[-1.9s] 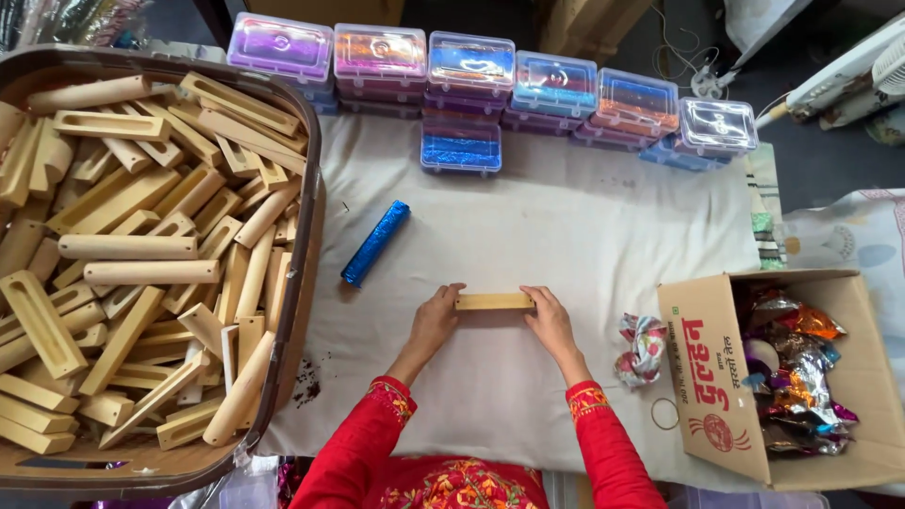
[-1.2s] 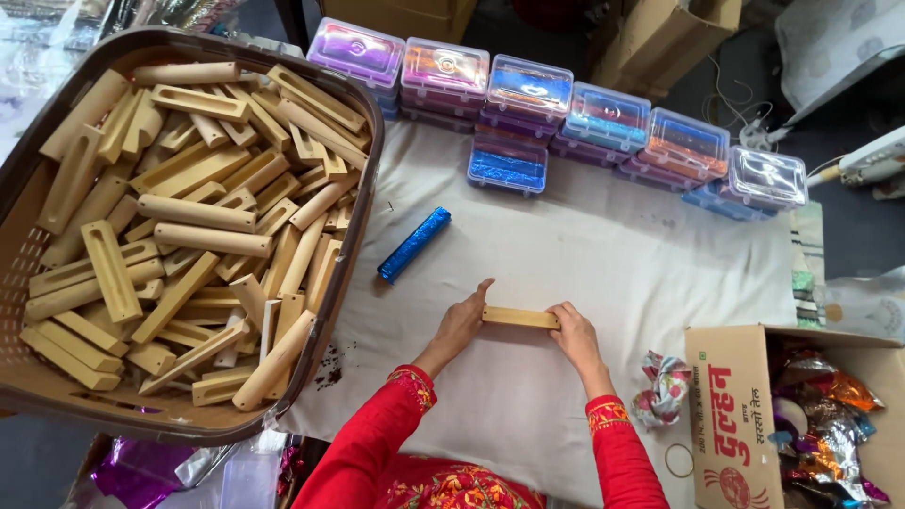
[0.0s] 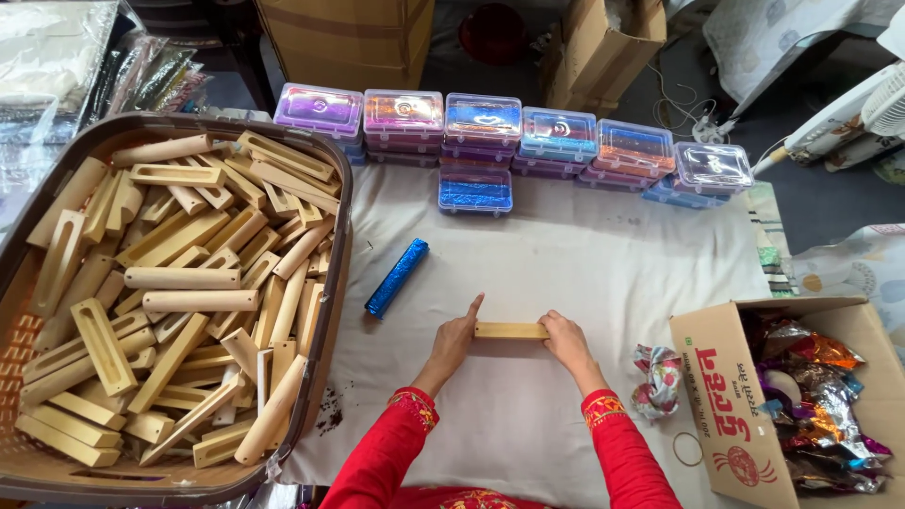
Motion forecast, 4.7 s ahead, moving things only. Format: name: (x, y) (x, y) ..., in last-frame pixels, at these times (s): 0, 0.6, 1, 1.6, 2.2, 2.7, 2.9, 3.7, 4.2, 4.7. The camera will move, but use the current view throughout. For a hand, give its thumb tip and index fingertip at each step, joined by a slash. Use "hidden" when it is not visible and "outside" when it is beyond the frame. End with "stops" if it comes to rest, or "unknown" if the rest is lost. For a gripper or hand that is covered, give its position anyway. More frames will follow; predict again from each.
copper and silver foil sheet: hidden hidden hidden hidden hidden hidden hidden hidden (778, 323) (840, 308)
left hand: (467, 329)/(476, 289) (470, 329)/(480, 319) (469, 335)/(479, 311) (478, 400)/(456, 355) (488, 445)/(487, 404) (483, 430)/(475, 398) (483, 431)/(473, 394) (516, 421)/(520, 394) (519, 451)/(519, 419) (552, 438)/(541, 405)
right hand: (545, 342)/(539, 323) (540, 343)/(539, 323) (538, 343)/(539, 323) (531, 373)/(565, 346) (527, 420)/(550, 391) (524, 423)/(550, 395) (525, 424)/(547, 393) (824, 406)/(823, 393) (763, 325)/(780, 330) (853, 301)/(854, 294)

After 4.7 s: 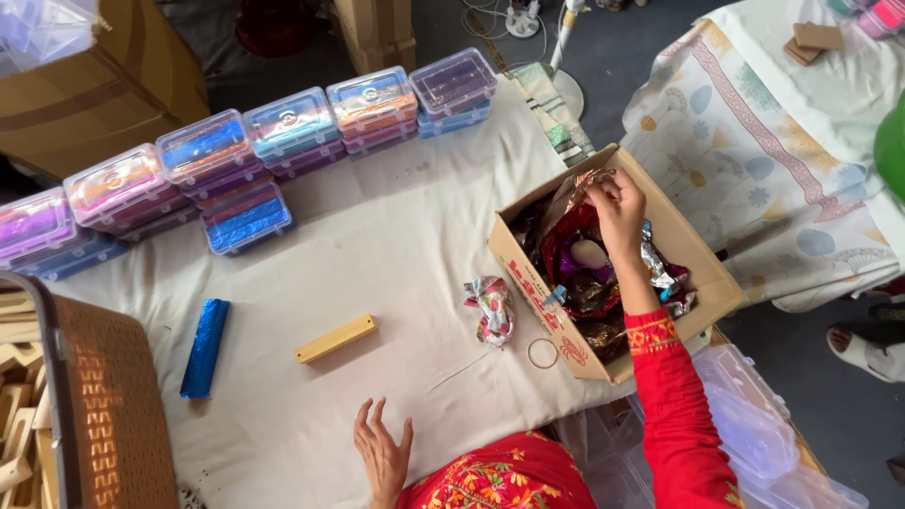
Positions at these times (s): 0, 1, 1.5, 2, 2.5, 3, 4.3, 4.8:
wooden block: (335, 339) (335, 339) (335, 339) (335, 339) (335, 339) (335, 339) (357, 331) (409, 341)
copper and silver foil sheet: (583, 198) (370, 416) (331, 441) (316, 433) (332, 421) (360, 410) (324, 373) (326, 390)
left hand: (408, 422)/(380, 399) (334, 433)/(326, 420) (275, 429)/(271, 423) (270, 436)/(278, 426) (290, 423)/(281, 398) (316, 415)/(304, 391) (296, 396)/(281, 380) (325, 404)/(305, 385)
right hand: (590, 188)/(589, 180) (381, 386)/(382, 380) (341, 383)/(344, 371) (347, 404)/(346, 370) (366, 358)/(367, 334) (375, 329)/(370, 316) (375, 336)/(357, 320) (425, 351)/(420, 329)

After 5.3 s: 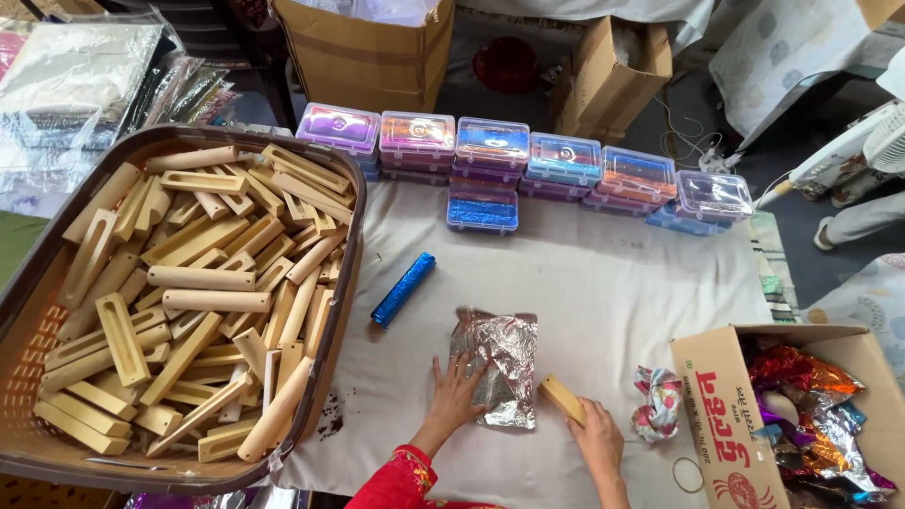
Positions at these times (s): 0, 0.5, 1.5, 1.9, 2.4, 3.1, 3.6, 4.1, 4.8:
wooden block: (566, 402) (539, 367) (503, 372) (505, 380) (507, 390) (503, 388) (499, 381) stops
copper and silver foil sheet: (495, 368) (505, 366) (509, 354) (509, 384) (514, 383) (510, 371) (509, 374) (503, 341) (506, 358)
left hand: (486, 411)/(485, 361) (495, 409)/(494, 358) (467, 408)/(465, 364) (465, 414)/(462, 365) (470, 418)/(468, 372) (485, 399)/(486, 382) (475, 376)/(478, 372) (482, 392)/(481, 387) (462, 380)/(471, 356)
right hand: (569, 419)/(579, 398) (537, 388)/(552, 371) (503, 390)/(515, 372) (506, 397)/(513, 382) (516, 394)/(520, 378) (508, 394)/(505, 374) (513, 386)/(513, 376) (506, 384)/(503, 366) (512, 393)/(507, 362)

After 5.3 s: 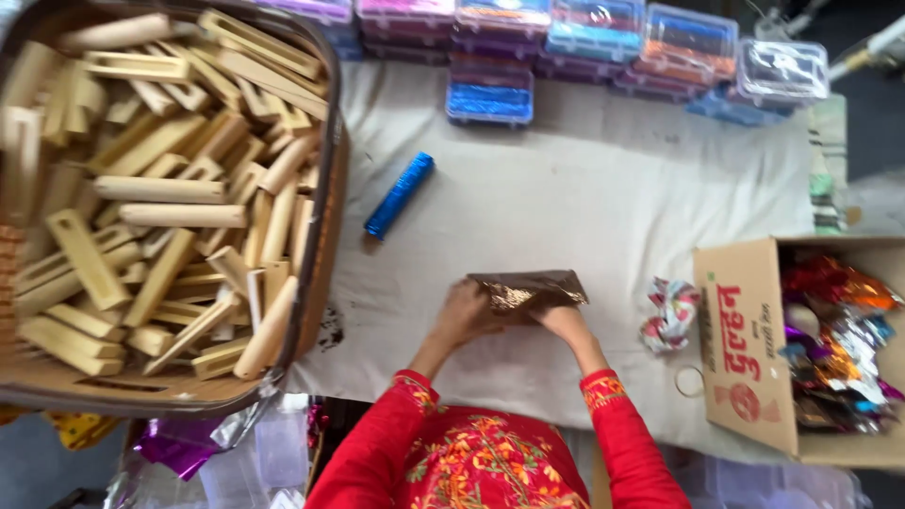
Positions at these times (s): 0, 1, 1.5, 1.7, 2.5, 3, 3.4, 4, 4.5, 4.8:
copper and silver foil sheet: (526, 293) (525, 282) (522, 281) (521, 267) (524, 269) (517, 262) (516, 252) (513, 272) stops
left hand: (501, 326)/(490, 296) (491, 294)/(484, 295) (492, 289)/(493, 283) (493, 288)/(492, 275) (500, 299)/(508, 282) (500, 294)/(503, 276) (492, 294)/(503, 271) (468, 279)/(465, 270) (483, 297)/(494, 269) (480, 301)/(488, 272)
right hand: (530, 306)/(532, 303) (537, 302)/(536, 286) (526, 293)/(530, 284) (524, 287)/(529, 284) (540, 271)/(543, 262) (523, 296)/(526, 273) (525, 296)/(529, 269) (524, 293)/(531, 273) stops

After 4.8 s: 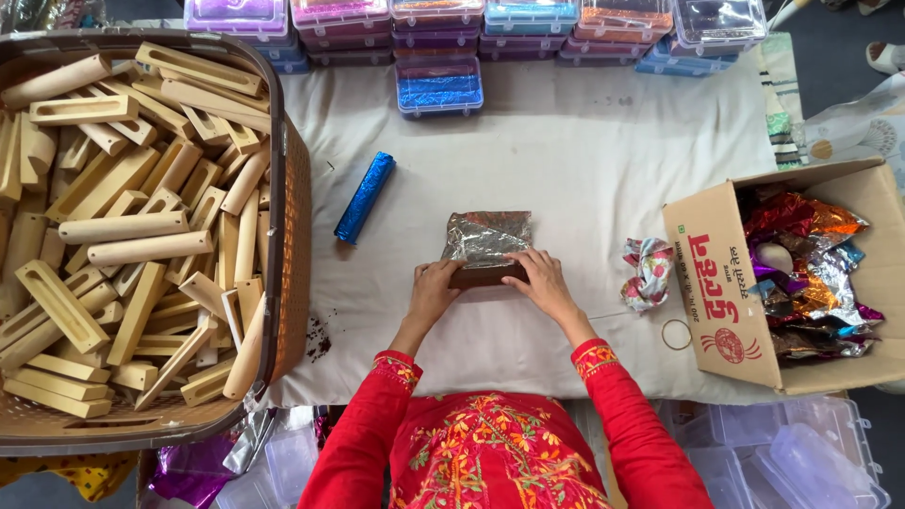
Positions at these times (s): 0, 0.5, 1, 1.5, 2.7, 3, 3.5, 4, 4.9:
copper and silver foil sheet: (486, 250) (487, 265) (491, 270) (492, 271) (486, 265) (485, 266) (480, 265) (480, 266) (488, 264)
left hand: (461, 290)/(464, 261) (458, 288)/(453, 269) (453, 294)/(452, 271) (453, 290)/(451, 268) (449, 264)/(445, 237) (446, 263)/(459, 254) (446, 261)/(459, 255) (450, 266)/(451, 257) (472, 259)/(477, 253)
right hand: (502, 283)/(506, 260) (514, 284)/(522, 259) (516, 284)/(523, 260) (516, 285)/(524, 263) (511, 268)/(512, 253) (516, 264)/(509, 257) (505, 279)/(504, 260) stops

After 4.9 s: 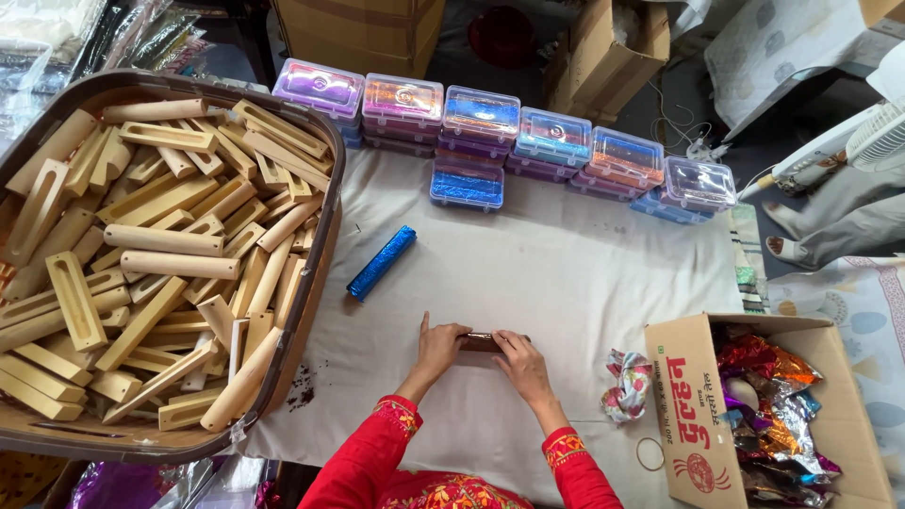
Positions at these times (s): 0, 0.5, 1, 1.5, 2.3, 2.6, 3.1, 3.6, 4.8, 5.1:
copper and silver foil sheet: (479, 342) (480, 338) (456, 299) (442, 286) (397, 273) (396, 270) (375, 267) stops
crumpled floral cloth: (626, 385) (626, 385) (626, 385) (626, 385) (626, 385) (626, 385) (626, 385) (594, 366) (448, 333) (447, 331)
left hand: (465, 336)/(470, 330) (463, 354)/(466, 328) (432, 322)/(434, 308) (422, 300)/(419, 298) (380, 292)/(374, 283) (376, 289)/(369, 280) (492, 424)/(475, 380) (472, 438)/(464, 379) (262, 321)/(265, 263) (206, 250)/(201, 202)
right hand: (494, 358)/(493, 331) (497, 346)/(492, 328) (516, 359)/(528, 336) (518, 358)/(530, 338) (516, 360)/(524, 345) (516, 361)/(527, 343) (525, 358)/(542, 337) (597, 390)/(597, 372) (480, 353)/(476, 339) (478, 353)/(474, 341)

